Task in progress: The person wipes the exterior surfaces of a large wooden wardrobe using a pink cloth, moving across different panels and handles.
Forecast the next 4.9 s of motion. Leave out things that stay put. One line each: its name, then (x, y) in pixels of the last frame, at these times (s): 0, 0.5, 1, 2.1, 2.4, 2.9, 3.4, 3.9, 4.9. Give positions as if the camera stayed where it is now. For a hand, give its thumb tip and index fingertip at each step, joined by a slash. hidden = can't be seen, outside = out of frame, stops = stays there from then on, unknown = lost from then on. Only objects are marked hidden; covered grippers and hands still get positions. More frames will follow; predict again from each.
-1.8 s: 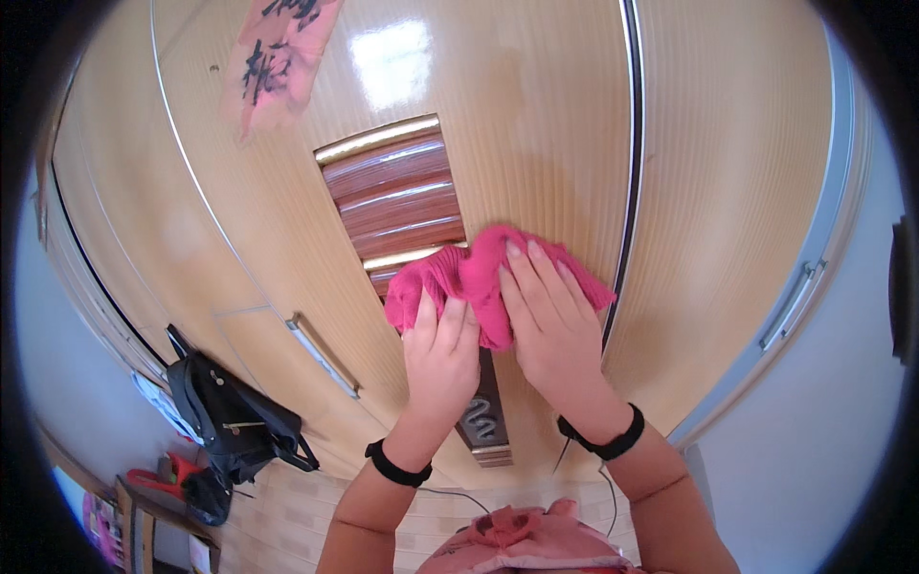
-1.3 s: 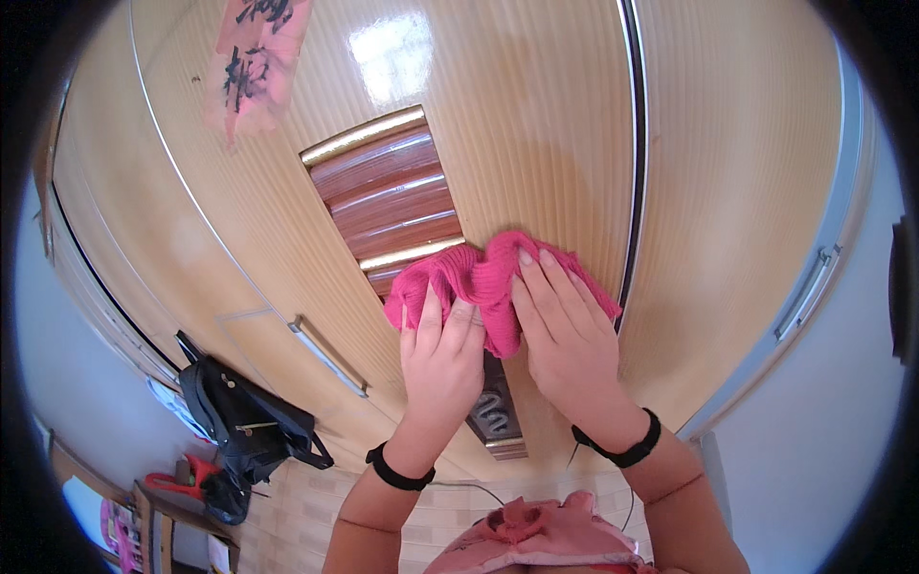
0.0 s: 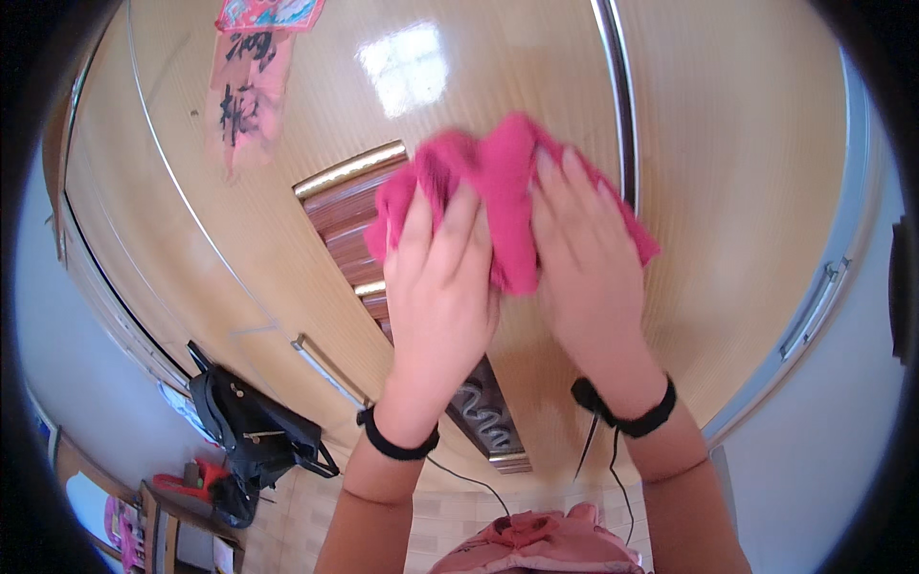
pink cloth: (503, 198) (555, 162) (546, 208) (548, 211) (598, 109) (604, 376) (607, 420) (693, 383) (731, 346)
left hand: (488, 265)/(484, 205) (526, 228)/(529, 172) (524, 281)/(534, 223) (515, 274)/(526, 226) (531, 163)/(574, 96) (560, 412)/(574, 391) (564, 436)/(574, 424) (650, 407)/(660, 391) (682, 401)/(688, 387)
right hand: (546, 242)/(533, 183) (585, 214)/(578, 152) (580, 264)/(579, 198) (594, 259)/(587, 212) (638, 111)/(629, 48) (624, 388)/(621, 363) (644, 438)/(635, 416) (708, 385)/(721, 355) (738, 342)/(754, 312)

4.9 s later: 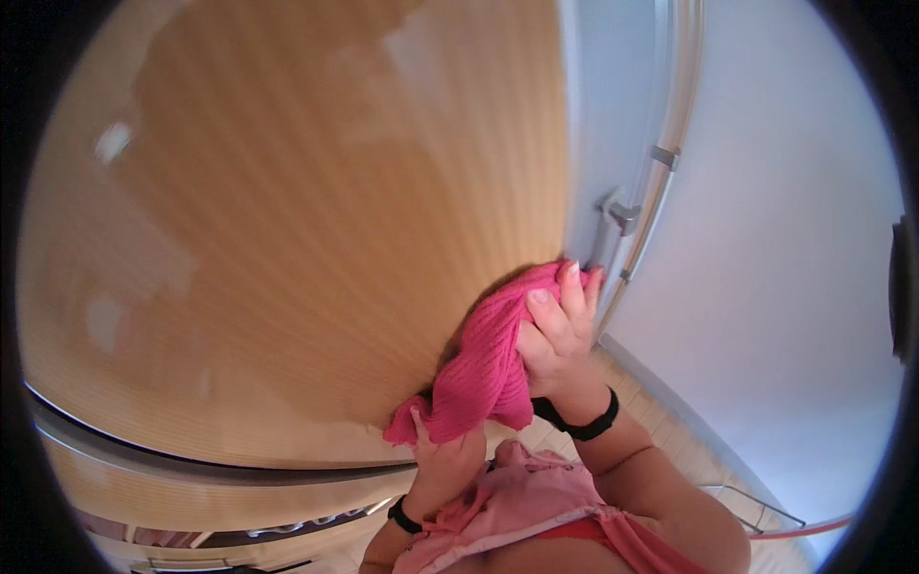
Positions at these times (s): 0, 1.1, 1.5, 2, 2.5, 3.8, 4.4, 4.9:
pink cloth: (485, 352) (343, 403) (392, 420) (465, 388) (493, 402) (391, 426) (312, 444) (259, 501)
left hand: (466, 426)/(465, 407) (352, 443)/(345, 424) (352, 442)/(358, 429) (404, 439)/(421, 414) (432, 445)/(445, 425) (346, 461)/(344, 448) (311, 500)/(294, 482) (283, 534)/(270, 523)
right hand: (474, 371)/(475, 329) (396, 409)/(358, 402) (443, 439)/(419, 439) (513, 352)/(515, 322) (515, 382)/(516, 341) (418, 445)/(408, 388) (342, 438)/(328, 413) (284, 516)/(259, 483)

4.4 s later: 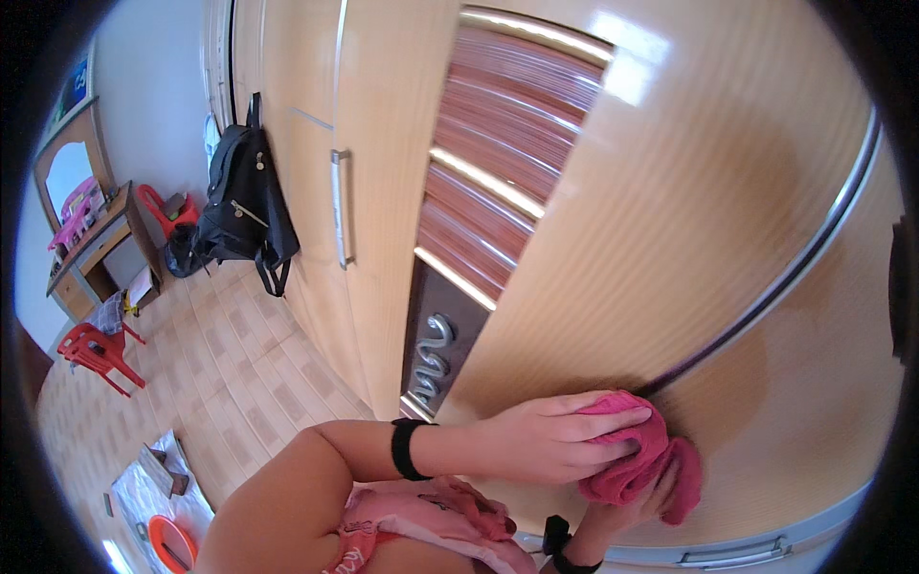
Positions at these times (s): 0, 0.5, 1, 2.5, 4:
pink cloth: (643, 452) (508, 362) (420, 342) (391, 293) (399, 232)
left hand: (584, 462)/(616, 450) (454, 384)/(468, 369) (399, 372)/(407, 353) (367, 306)/(383, 281) (361, 220)/(377, 196)
right hand: (616, 458)/(664, 456) (497, 396)/(539, 366) (425, 370)/(420, 337) (389, 349)/(394, 312) (395, 356)/(386, 319)

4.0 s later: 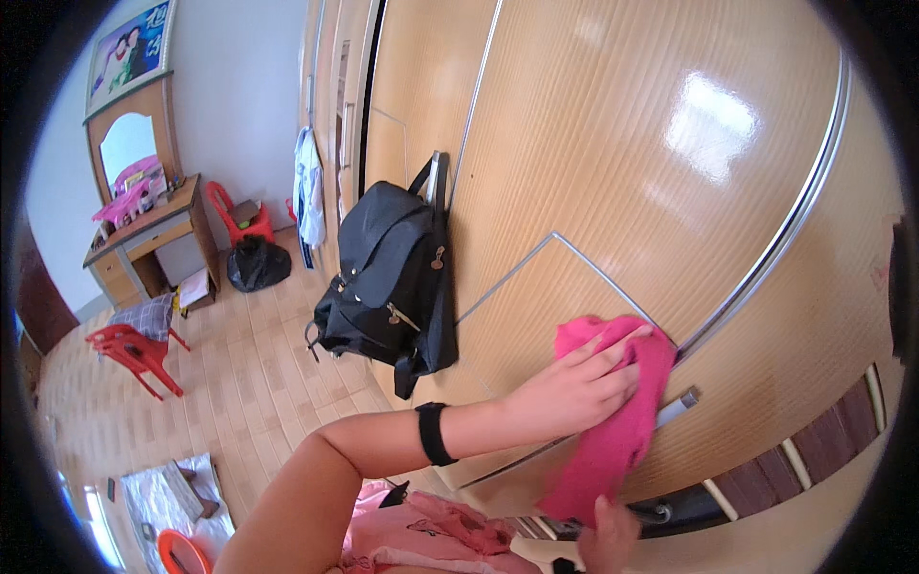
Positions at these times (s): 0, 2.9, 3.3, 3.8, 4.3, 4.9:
pink cloth: (625, 416) outside outside outside (394, 7) (382, 24)
left hand: (600, 407)/(620, 382) outside (380, 6)/outside outside outside (376, 28)/(377, 8)

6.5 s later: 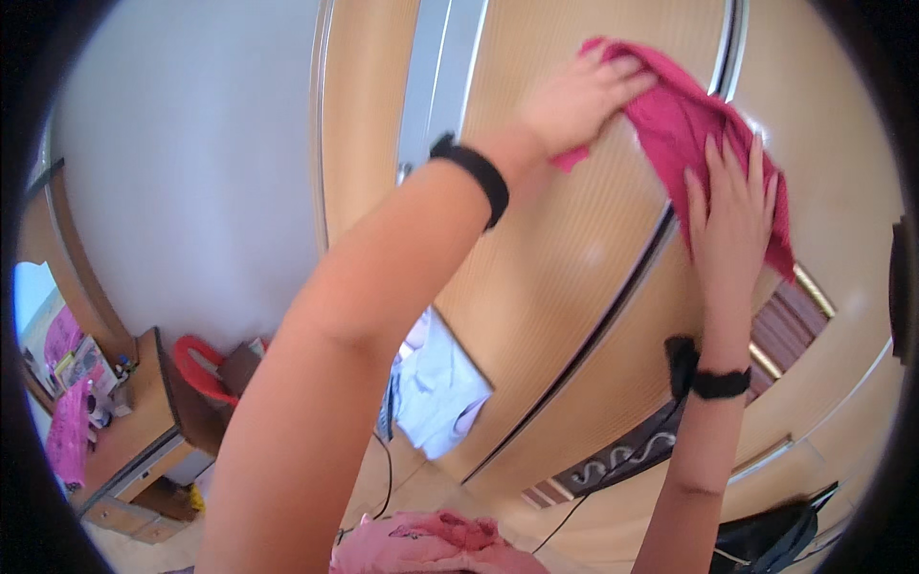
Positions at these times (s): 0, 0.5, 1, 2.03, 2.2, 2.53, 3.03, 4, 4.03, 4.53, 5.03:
pink cloth: (678, 129) (610, 100) (545, 81) (430, 64) (462, 44) (525, 1) outside (601, 21) (601, 26) (603, 11) outside

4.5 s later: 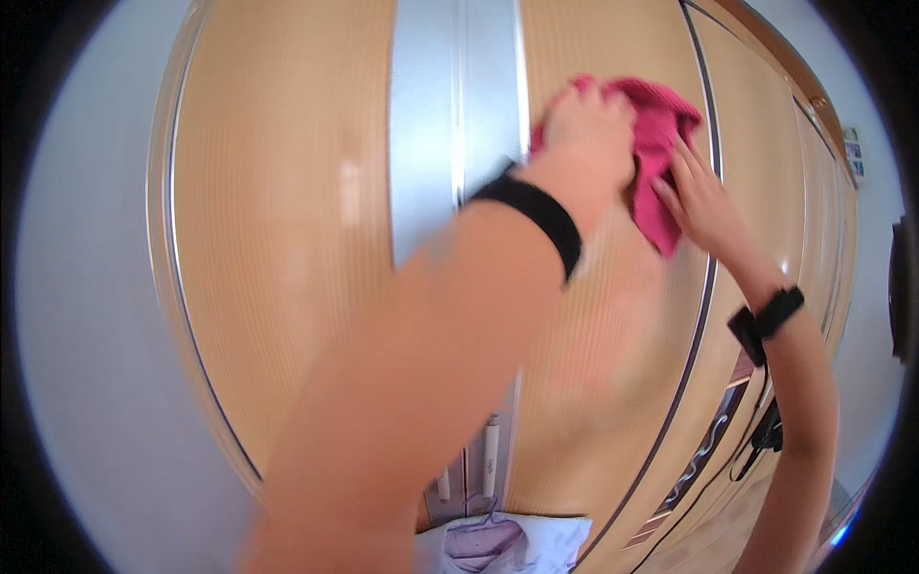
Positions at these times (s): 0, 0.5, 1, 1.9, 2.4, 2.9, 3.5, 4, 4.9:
pink cloth: (653, 143) (598, 24) outside (581, 96) (600, 33) (552, 59) (628, 89) (631, 194) (603, 377)
left hand: (618, 142)/(623, 111) outside outside (543, 112)/(548, 86) (552, 16)/(551, 3) (598, 21)/(583, 7) (592, 79)/(598, 63) unknown
right hand: (662, 185)/(673, 144) (632, 71)/(619, 39) (618, 18)/outside (616, 116)/(616, 89) (618, 55)/(635, 26) (647, 35)/(665, 28) (675, 113)/(681, 92) unknown

